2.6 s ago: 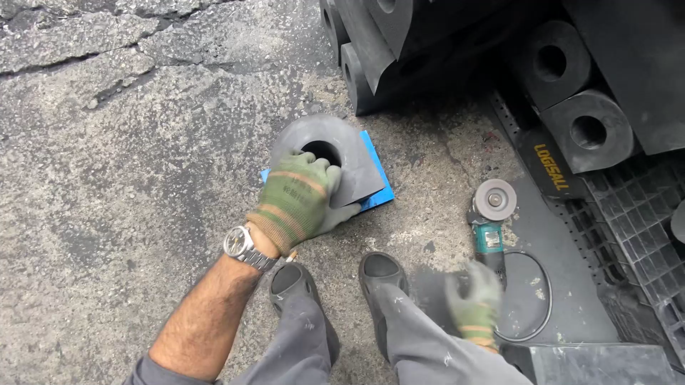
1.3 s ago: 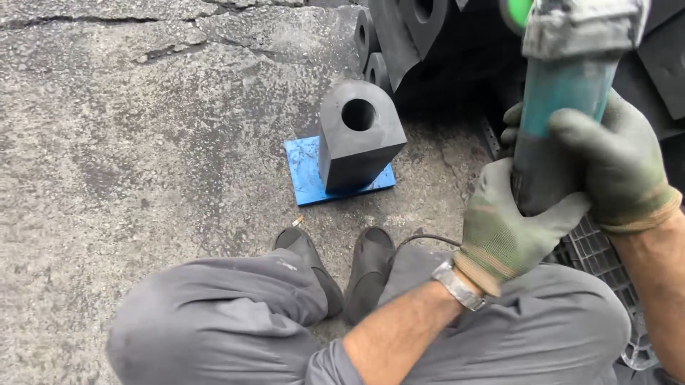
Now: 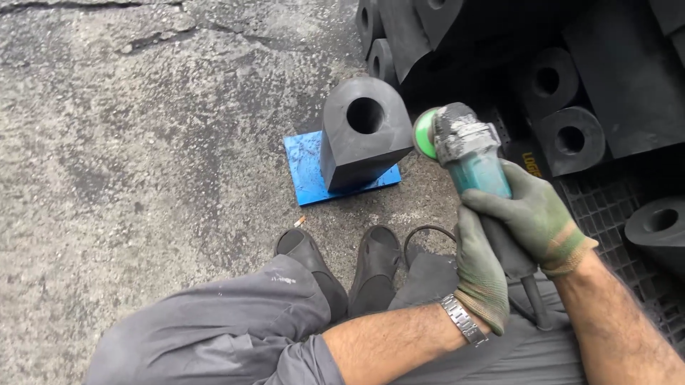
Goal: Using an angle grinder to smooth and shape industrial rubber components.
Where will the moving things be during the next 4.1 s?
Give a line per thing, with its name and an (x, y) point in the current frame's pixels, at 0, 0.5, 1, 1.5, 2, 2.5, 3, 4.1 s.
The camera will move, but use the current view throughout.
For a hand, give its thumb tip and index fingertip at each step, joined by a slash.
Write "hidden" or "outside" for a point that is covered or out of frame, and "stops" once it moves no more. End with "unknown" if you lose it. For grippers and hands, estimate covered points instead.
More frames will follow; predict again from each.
dark D-shaped rubber block with hole: (364, 134) (364, 134) (364, 134) (364, 134) (364, 134) (364, 134) (364, 134) (351, 124)
teal angle grinder with green disc: (479, 180) (471, 184) (484, 184) (466, 188) (483, 178) (492, 184) (522, 168) (465, 221)
right hand: (471, 194)/(477, 171) (456, 205)/(467, 173) (467, 198)/(481, 175) (450, 202)/(465, 175) (461, 193)/(473, 169) (468, 193)/(481, 176) (510, 184)/(511, 169) (451, 201)/(437, 205)

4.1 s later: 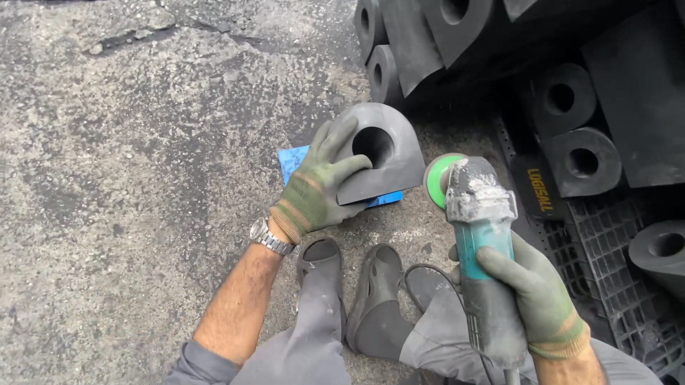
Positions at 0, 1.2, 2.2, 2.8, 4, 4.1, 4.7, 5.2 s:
dark D-shaped rubber block with hole: (378, 155) (377, 138) (374, 147) (375, 147) (372, 152) (369, 152) (370, 142) (368, 150)
teal angle grinder with green disc: (485, 251) (416, 241) (415, 252) (412, 248) (474, 229) (458, 230) (506, 238) (493, 260)
blue rectangular base plate: (334, 176) (334, 176) (334, 176) (334, 176) (334, 176) (334, 176) (334, 176) (358, 206)
left hand: (361, 208)/(368, 165) (370, 202)/(331, 137) (370, 201)/(326, 124) (371, 198)/(333, 125) (366, 205)/(330, 129) (365, 206)/(330, 128) (398, 192)/(371, 154) (362, 144)/(352, 151)
right hand: (485, 247)/(463, 243) (419, 248)/(409, 230) (413, 257)/(407, 240) (408, 262)/(403, 241) (465, 223)/(448, 222) (457, 223)/(441, 221) (512, 234)/(486, 226) (499, 257)/(477, 239)

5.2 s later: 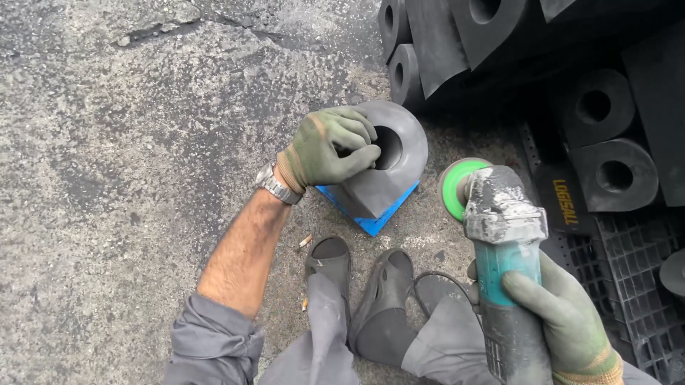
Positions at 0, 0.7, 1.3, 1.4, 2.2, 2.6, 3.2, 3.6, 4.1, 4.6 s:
teal angle grinder with green disc: (508, 272) (447, 241) (457, 231) (471, 223) (468, 234) (455, 252) (472, 248) (477, 250) (472, 257) (484, 218)
blue rectangular base plate: (369, 209) (355, 208) stops
left hand: (375, 148)/(364, 155) (330, 131)/(333, 115) (330, 133)/(332, 118) (329, 133)/(332, 119) (329, 133)/(331, 118) (329, 134)/(331, 118) (328, 134)/(330, 119) (329, 135)/(332, 119) (330, 135)/(333, 119) (337, 140)/(321, 120)
right hand: (515, 270)/(492, 247) (446, 241)/(433, 226) (447, 234)/(430, 220) (463, 222)/(446, 214) (459, 240)/(444, 229) (448, 259)/(436, 238) (469, 248)/(456, 235) (468, 257)/(456, 240) (469, 264)/(457, 244) (484, 219)/(461, 212)

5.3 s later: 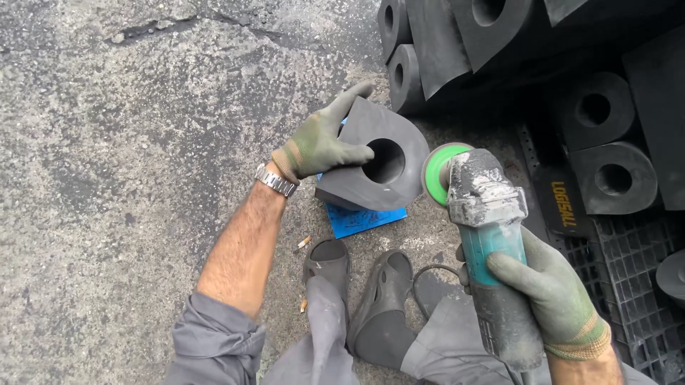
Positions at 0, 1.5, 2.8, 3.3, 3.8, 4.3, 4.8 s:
dark D-shaped rubber block with hole: (375, 160) (385, 157) (384, 161) (383, 159) (385, 167) (387, 175) (382, 171)
teal angle grinder with green disc: (493, 252) (447, 274) (435, 277) (439, 275) (538, 288) (503, 290) (461, 286)
blue rectangular base plate: (362, 214) (348, 218) (348, 218) (348, 218) (348, 218) (364, 223) (351, 223)
left hand: (369, 155)/(366, 79) (362, 139)/(369, 88) (361, 141)/(367, 91) (360, 132)/(367, 90) (364, 153)/(353, 120) (372, 161)/(384, 112) (375, 132)/(378, 120)
right hand: (496, 255)/(475, 233) (450, 285)/(438, 259) (431, 282)/(422, 254) (436, 278)/(429, 250) (536, 290)/(517, 265) (508, 299)/(488, 271) (459, 293)/(448, 266)

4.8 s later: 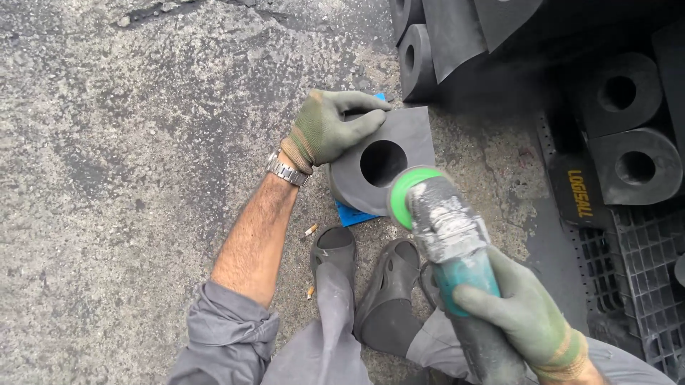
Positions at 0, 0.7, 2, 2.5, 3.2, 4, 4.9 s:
teal angle grinder with green disc: (464, 278) (446, 279) (469, 287) (467, 284) (485, 282) (490, 281) (481, 274)
blue rectangular base plate: (356, 211) (356, 211) (356, 211) (356, 211) (356, 211) (356, 221) (338, 169)
left hand: (377, 121)/(381, 109) (374, 115)/(379, 109) (371, 107)/(380, 110) (371, 106)/(382, 111) (347, 99)/(354, 105) (367, 156)/(362, 92) (351, 137)/(363, 104)
right hand: (462, 285)/(451, 258) (445, 296)/(437, 260) (461, 296)/(451, 269) (456, 294)/(445, 264) (485, 294)/(471, 268) (494, 284)/(481, 253) (477, 281)/(464, 259)

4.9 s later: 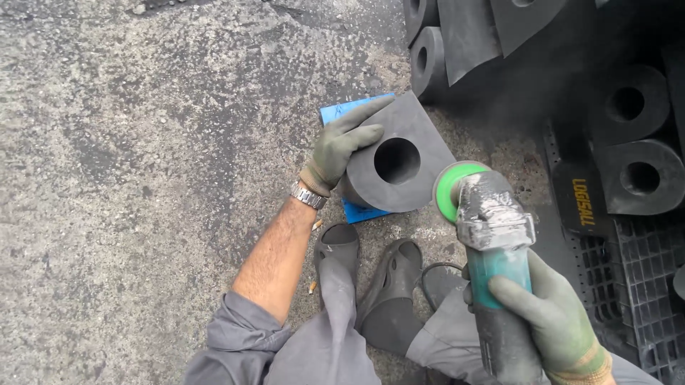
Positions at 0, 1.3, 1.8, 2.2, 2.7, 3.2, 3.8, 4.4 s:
teal angle grinder with green disc: (499, 275) (482, 280) (475, 271) (449, 275) (466, 273) (510, 270) (456, 262) (453, 255)
left hand: (376, 132)/(389, 100) (377, 134)/(392, 103) (380, 133)/(394, 103) (380, 134)/(395, 104) (379, 135)/(395, 104) (388, 169)/(365, 125) (379, 133)/(390, 112) (361, 124)/(387, 113)
right hand: (495, 281)/(481, 259) (474, 293)/(467, 265) (466, 285)/(459, 260) (448, 292)/(442, 259) (465, 282)/(458, 257) (512, 276)/(495, 252) (454, 273)/(443, 248) (448, 267)/(439, 245)

